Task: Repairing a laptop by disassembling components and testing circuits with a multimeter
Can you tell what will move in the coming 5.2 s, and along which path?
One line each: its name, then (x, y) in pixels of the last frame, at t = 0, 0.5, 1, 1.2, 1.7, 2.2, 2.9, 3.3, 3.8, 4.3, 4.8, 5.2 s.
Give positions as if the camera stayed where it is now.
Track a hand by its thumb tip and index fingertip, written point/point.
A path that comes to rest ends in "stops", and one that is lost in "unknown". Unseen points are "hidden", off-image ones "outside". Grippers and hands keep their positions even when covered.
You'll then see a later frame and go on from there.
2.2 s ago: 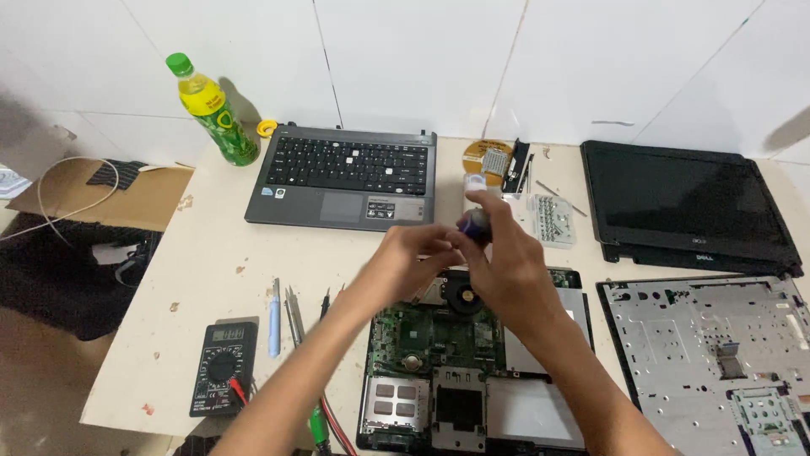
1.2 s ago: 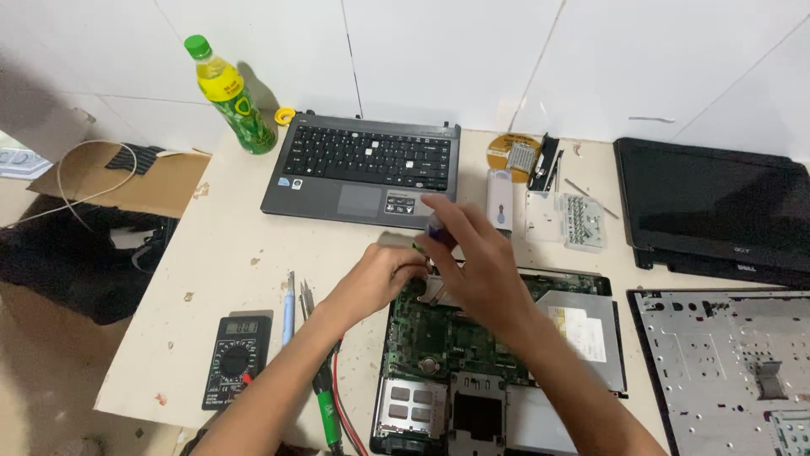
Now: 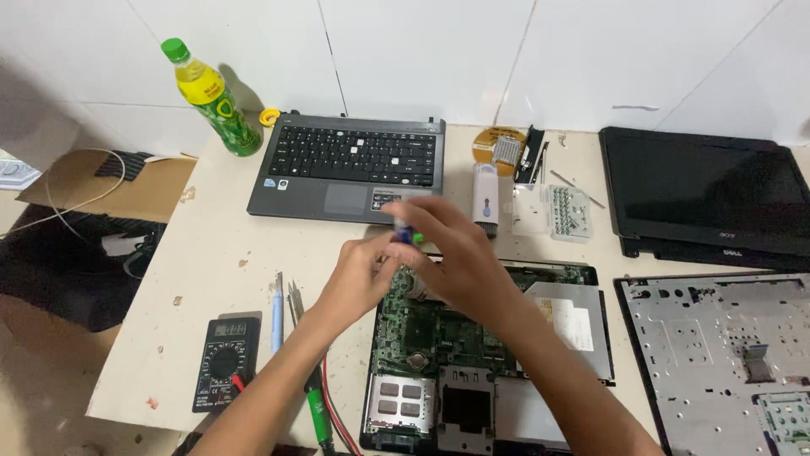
blue-handled screwdriver: (404, 236) (418, 254) (408, 262) (407, 254) (394, 259) (403, 256) (449, 254) (486, 264) (480, 266) (479, 268) (476, 269) (491, 264)
left hand: (410, 254)/(417, 262) (398, 295)/(418, 283) (402, 284)/(413, 292) (400, 287)/(414, 287) (417, 273)/(408, 262) (414, 273)/(406, 262) (447, 283)/(451, 271) (457, 287)/(470, 288) (452, 284)/(467, 282) (442, 293)/(464, 286) (469, 277)/(471, 264) (437, 300)/(445, 258)
right hand: (395, 241)/(387, 198) (426, 238)/(412, 198) (409, 243)/(394, 207) (398, 249)/(385, 225) (403, 250)/(390, 227) (392, 258)/(386, 219) (431, 258)/(428, 210) (478, 265)/(479, 219) (470, 263)/(470, 219) (462, 262)/(466, 238) (456, 267)/(461, 230) (481, 268)/(482, 239)

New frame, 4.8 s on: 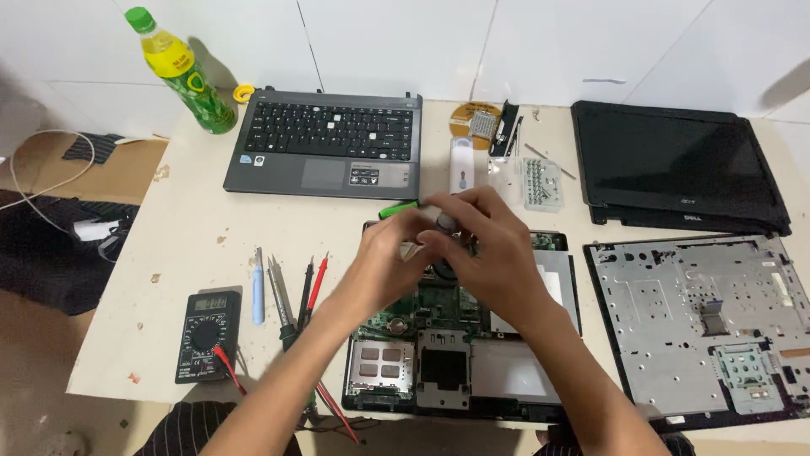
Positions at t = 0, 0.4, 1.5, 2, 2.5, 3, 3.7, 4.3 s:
blue-handled screwdriver: (445, 228) (459, 224) (481, 331) (565, 277) (570, 270) (583, 289) (569, 297) (516, 299)
left hand: (441, 240)/(444, 227) (413, 265)/(419, 225) (400, 272)/(398, 242) (401, 282)/(387, 248) (409, 280)/(406, 242) (472, 261)/(476, 257) (466, 255)/(472, 256) (431, 283)/(425, 244)
right hand: (426, 227)/(430, 191) (451, 228)/(451, 200) (476, 347)/(475, 335) (562, 281)/(564, 272) (577, 266)/(575, 266) (599, 240)/(591, 257) (576, 245)/(575, 259) (495, 274)/(494, 265)

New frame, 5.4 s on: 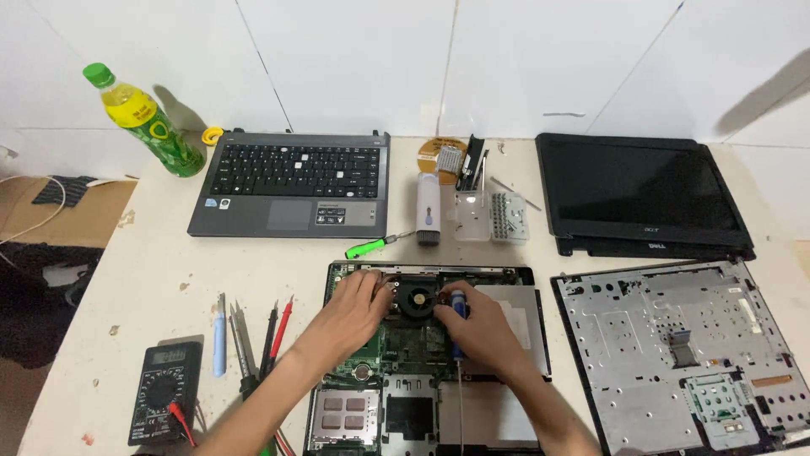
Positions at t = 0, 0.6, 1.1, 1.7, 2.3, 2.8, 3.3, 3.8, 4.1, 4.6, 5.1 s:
blue-handled screwdriver: (458, 332) (457, 340) (454, 342) (445, 357) (452, 353) (460, 345) (363, 259) (355, 252) (359, 249) (323, 252) (320, 247)
cooling fan with copper heatsink: (408, 298) (406, 297) (404, 299) (399, 317) (403, 306) (386, 299) stops
left hand: (373, 307)/(379, 296) (381, 312)/(375, 283) (381, 316)/(374, 285) (370, 322)/(374, 288) (360, 314)/(373, 287) (365, 321)/(353, 279) (348, 308)/(349, 282) (343, 308)/(343, 283) (342, 304)/(344, 281) (334, 271)/(345, 241) (350, 254)/(343, 244)
right hand: (438, 306)/(440, 297) (437, 306)/(442, 293) (437, 306)/(442, 296) (423, 331)/(437, 341) (432, 320)/(441, 330) (443, 306)/(444, 308) (358, 233)/(380, 239) (346, 222)/(369, 230) (347, 219)/(370, 227) (319, 231)/(308, 212) (320, 239)/(321, 218)

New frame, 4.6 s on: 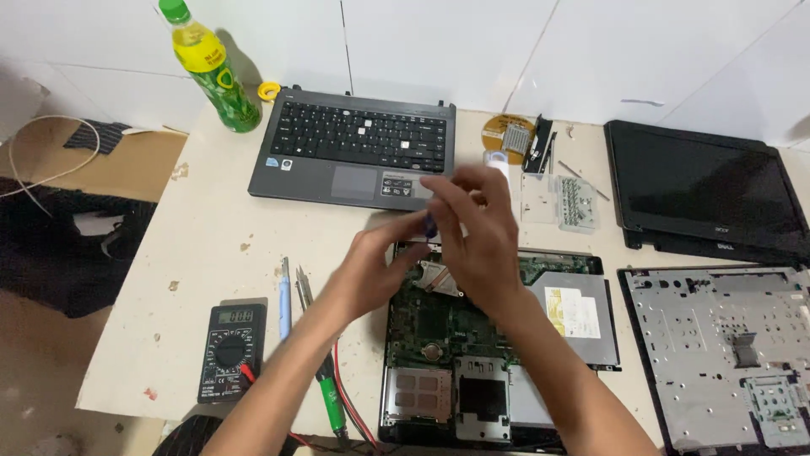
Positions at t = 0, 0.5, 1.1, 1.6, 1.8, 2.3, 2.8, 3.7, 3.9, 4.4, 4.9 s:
blue-handled screwdriver: (434, 224) (436, 219) (434, 212) (439, 207) (438, 216) (441, 217) (618, 297) (669, 286) (673, 283) (663, 288) (672, 295)
cooling fan with copper heatsink: (444, 280) (444, 280) (444, 280) (444, 280) (444, 280) (444, 280) (471, 286) (414, 193) (407, 190) (418, 192) (418, 192)
left hand: (423, 245)/(440, 214) (451, 228)/(444, 218) (445, 231)/(439, 218) (445, 231)/(442, 210) (433, 219)/(435, 218) (442, 235)/(440, 212) (442, 295)/(444, 271) (390, 204)/(392, 181) (386, 203)/(386, 179) (458, 284)/(466, 259) (429, 251)/(452, 241)
right hand: (433, 201)/(422, 180) (436, 210)/(439, 188) (440, 203)/(436, 173) (438, 201)/(431, 162) (425, 212)/(425, 176) (429, 220)/(428, 181) (654, 278)/(673, 249) (712, 270)/(732, 249) (716, 270)/(732, 246) (707, 268)/(719, 244) (711, 269)/(730, 248)

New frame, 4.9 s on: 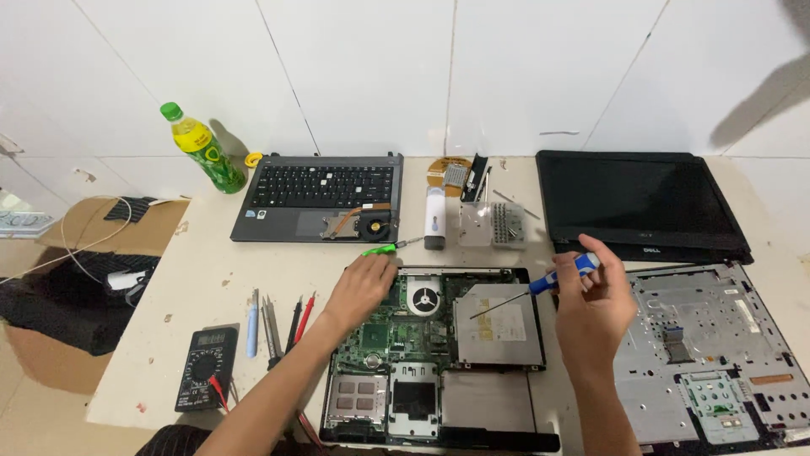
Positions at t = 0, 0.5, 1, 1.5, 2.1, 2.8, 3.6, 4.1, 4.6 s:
blue-handled screwdriver: (542, 284) (537, 293) (535, 291) (576, 275) (546, 314) (525, 341) (568, 338) (541, 335) (522, 330)
silver optical drive: (497, 326) (497, 326) (497, 326) (497, 326) (500, 324) (439, 333) (200, 277) (194, 289) (194, 289)
left hand: (376, 274)/(393, 264) (411, 281)/(411, 281) (435, 292)/(433, 292) (415, 366)/(421, 342) (515, 357)/(476, 303) (458, 395)/(426, 277) (227, 302)/(165, 273) (320, 345)/(318, 357) (333, 363)/(337, 364)
right hand: (564, 258)/(580, 240) (561, 267)/(581, 249) (555, 262)/(574, 247) (573, 267)/(571, 249) (542, 323)/(553, 338) (491, 338)/(480, 319) (552, 276)/(543, 277) (528, 273)/(519, 282) (503, 285)/(495, 293)

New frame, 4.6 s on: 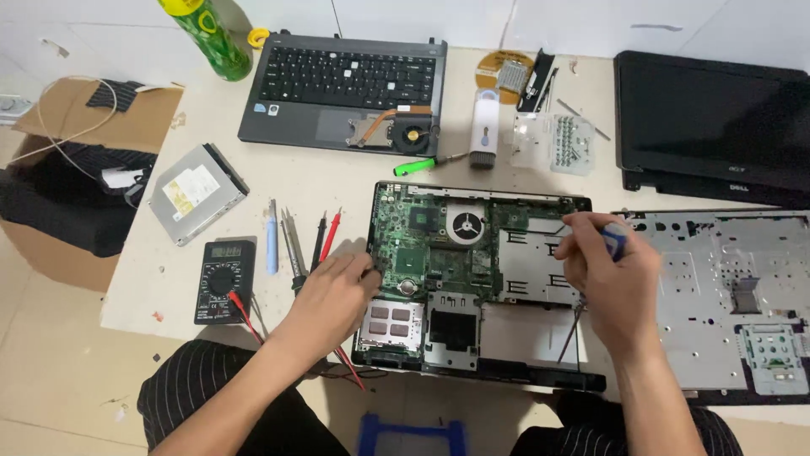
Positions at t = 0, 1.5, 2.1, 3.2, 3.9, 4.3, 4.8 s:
blue-handled screwdriver: (595, 272) (597, 330) (740, 401) (601, 379) (597, 381) (591, 376) (612, 401)
left hand: (361, 288)/(366, 290) (426, 347)/(429, 332) (545, 387)/(551, 372) (513, 384)/(519, 376) (514, 385)/(518, 379) (515, 387)/(519, 376) (535, 378)/(541, 374)
right hand: (579, 218)/(565, 227) (572, 337)/(576, 341) (805, 357)/(753, 373) (608, 344)/(596, 358) (606, 346)/(595, 359) (589, 346)/(583, 362) (588, 380)/(565, 378)

